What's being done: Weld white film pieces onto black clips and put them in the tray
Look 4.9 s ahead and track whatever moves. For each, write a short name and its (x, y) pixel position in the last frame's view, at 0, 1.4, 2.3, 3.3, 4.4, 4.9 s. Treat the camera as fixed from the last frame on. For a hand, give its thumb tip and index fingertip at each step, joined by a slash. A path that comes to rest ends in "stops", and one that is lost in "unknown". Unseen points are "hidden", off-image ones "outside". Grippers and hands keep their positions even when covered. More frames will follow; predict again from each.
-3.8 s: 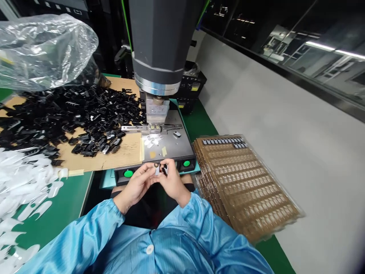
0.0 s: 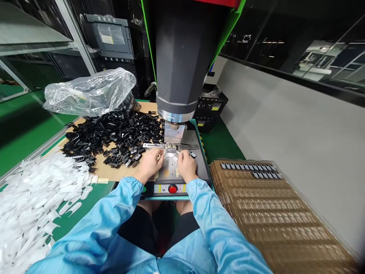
black clip: hidden hidden (134, 158) (165, 145) hidden hidden
left hand: (164, 155)/(164, 155) (136, 165)/(136, 162) (144, 171)/(149, 173) (165, 148)/(167, 146) (146, 188)/(153, 170) (142, 182)/(148, 167)
right hand: (181, 155)/(180, 155) (141, 158)/(135, 153) (171, 154)/(170, 150) (176, 153)/(173, 143) (195, 183)/(193, 171) unknown

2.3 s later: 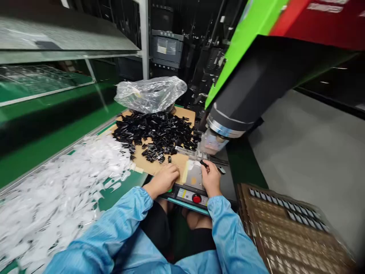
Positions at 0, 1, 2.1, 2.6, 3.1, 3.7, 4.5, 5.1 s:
black clip: (169, 160) (199, 155) hidden hidden hidden hidden hidden (199, 173)
black clip: (204, 164) (205, 157) hidden hidden hidden hidden (210, 158) (202, 175)
left hand: (177, 175)/(180, 178) (199, 159)/(200, 156) (175, 192)/(183, 176) (170, 185)/(179, 172) (175, 191)/(179, 174) (190, 168)/(188, 158) unknown
right hand: (204, 165)/(203, 161) (207, 166)/(206, 155) (225, 205)/(224, 191) unknown

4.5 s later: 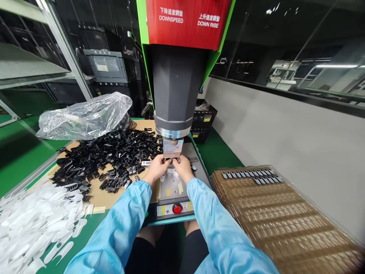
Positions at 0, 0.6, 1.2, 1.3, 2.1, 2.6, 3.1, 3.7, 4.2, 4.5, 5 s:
black clip: (176, 160) (171, 180) stops
right hand: (174, 160)/(173, 159) (170, 184)/(171, 177) (170, 186)/(171, 177) (170, 186)/(171, 177) (168, 186)/(170, 179) (168, 186)/(171, 179) (176, 180)/(173, 176) (177, 180)/(173, 179) (172, 182)/(174, 179) (172, 183)/(175, 181) (172, 183)/(174, 182)

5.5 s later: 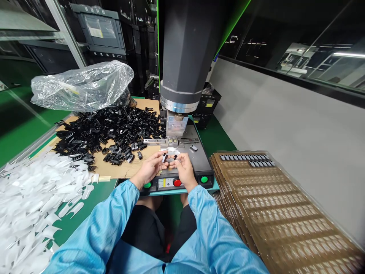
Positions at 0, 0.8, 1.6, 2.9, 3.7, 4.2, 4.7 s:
black clip: (165, 158) (165, 158) (164, 158) hidden hidden hidden (189, 216)
black clip: (175, 157) (175, 158) (172, 171) hidden (203, 202) (209, 204) (197, 220)
left hand: (165, 157)/(167, 152) (165, 158)/(167, 152) (164, 157)/(166, 152) (172, 165)/(167, 164) (172, 225)/(172, 214) (168, 222)/(172, 214) (193, 222)/(189, 222)
right hand: (176, 160)/(178, 160) (175, 160)/(178, 160) (173, 175)/(176, 175) (170, 170)/(170, 167) (196, 195)/(193, 194) (201, 198)/(199, 196) (188, 218)/(188, 207)

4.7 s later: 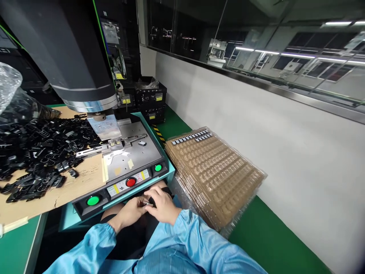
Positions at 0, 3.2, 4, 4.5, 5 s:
black clip: (145, 202) (191, 142) stops
black clip: (151, 202) hidden (193, 138) stops
white film piece: hidden hidden (110, 158) (107, 154) (112, 142)
white film piece: hidden hidden (125, 152) (122, 148) (129, 143)
right hand: (148, 205)/(145, 195) (191, 142)/(192, 140) (139, 148)/(138, 146) (129, 150)/(127, 150) (132, 144)/(128, 143)

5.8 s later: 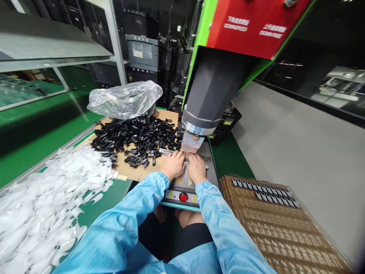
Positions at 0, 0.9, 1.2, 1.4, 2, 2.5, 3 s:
black clip: hidden (150, 166) (152, 167) (153, 168) (161, 169) (183, 156) (184, 158)
black clip: hidden (156, 167) (161, 174) (173, 171) (188, 156) stops
left hand: (186, 164)/(187, 155) (149, 170)/(152, 169) (146, 170)/(152, 169) (151, 169)/(154, 166) (161, 173)/(161, 173) (183, 157)/(184, 155) (182, 164)/(183, 154)
right hand: (190, 163)/(185, 156) (157, 170)/(158, 167) (164, 177)/(164, 177) (175, 173)/(172, 171) (190, 158)/(190, 156) (187, 163)/(187, 154) (192, 165)/(191, 155)

